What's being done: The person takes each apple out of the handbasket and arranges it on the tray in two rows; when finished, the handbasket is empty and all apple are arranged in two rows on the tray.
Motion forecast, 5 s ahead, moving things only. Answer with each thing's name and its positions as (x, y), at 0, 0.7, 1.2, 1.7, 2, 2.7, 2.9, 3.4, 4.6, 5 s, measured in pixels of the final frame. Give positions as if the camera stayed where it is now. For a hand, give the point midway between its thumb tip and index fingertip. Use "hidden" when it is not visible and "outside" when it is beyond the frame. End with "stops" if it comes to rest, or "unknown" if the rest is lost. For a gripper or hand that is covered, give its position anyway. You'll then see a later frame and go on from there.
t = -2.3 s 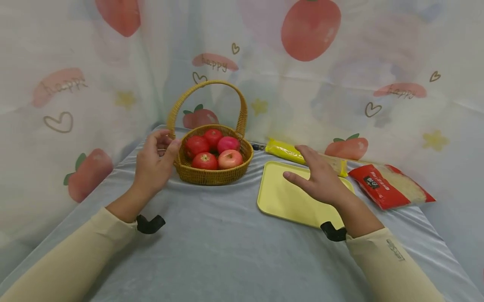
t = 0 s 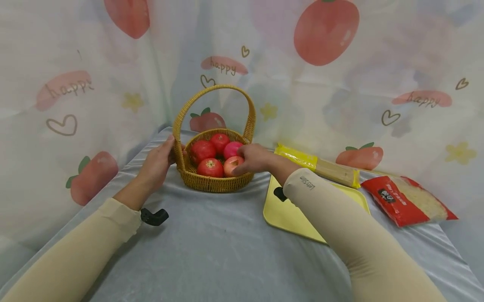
pale peach-red apple: (234, 167) (233, 168) (234, 166) (236, 161) (243, 157) (262, 157) (266, 160) (279, 162) (289, 175) (289, 176)
right hand: (236, 169) (236, 171) (234, 169) (235, 158) (242, 154) (256, 154) (261, 156) (275, 158) (286, 170) (285, 171)

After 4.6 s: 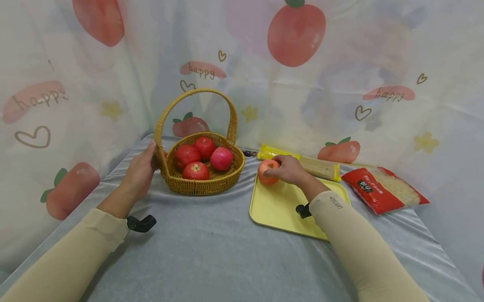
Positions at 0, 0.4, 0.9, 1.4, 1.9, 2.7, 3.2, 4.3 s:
right hand: (269, 168) (268, 170) (269, 168) (269, 155) (252, 142) (224, 147) (219, 152) (220, 159)

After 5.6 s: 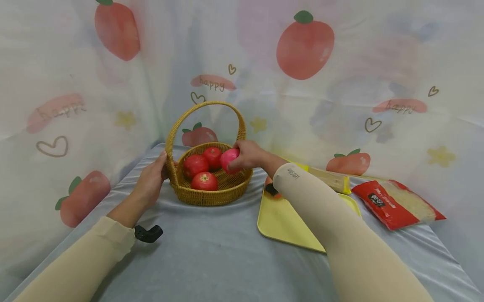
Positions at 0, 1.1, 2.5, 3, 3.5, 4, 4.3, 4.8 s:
bright pink apple: (231, 160) (248, 155) (294, 165) (305, 173) (304, 185) (304, 187) (307, 191) (303, 194)
right hand: (231, 161) (248, 155) (295, 163) (307, 172) (306, 184) (305, 186) (305, 182) (304, 173)

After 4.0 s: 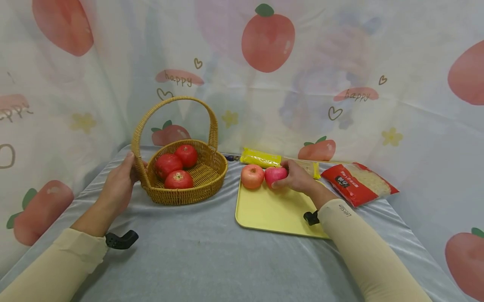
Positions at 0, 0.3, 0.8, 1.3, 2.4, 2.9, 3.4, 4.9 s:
right hand: (278, 176) (277, 172) (276, 163) (270, 157) (225, 155) (205, 157) (192, 162) (176, 181)

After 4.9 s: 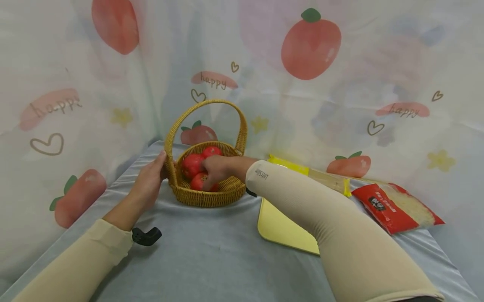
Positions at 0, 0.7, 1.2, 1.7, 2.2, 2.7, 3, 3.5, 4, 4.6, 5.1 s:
red apple with yellowish stem patch: (203, 183) (206, 182) (208, 179) (213, 177) (223, 171) (232, 165) (239, 166) (249, 168) (259, 176) (271, 194) (275, 206)
right hand: (203, 184) (204, 182) (207, 179) (214, 174) (223, 168) (233, 162) (240, 163) (251, 166) (262, 174) (272, 192) (277, 204)

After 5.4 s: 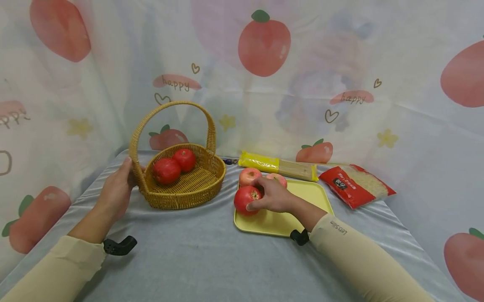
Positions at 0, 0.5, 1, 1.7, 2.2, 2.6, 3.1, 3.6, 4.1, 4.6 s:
right hand: (249, 198) (247, 199) (250, 192) (244, 175) (225, 168) (212, 165) (194, 162) (179, 158) (168, 162) (161, 168)

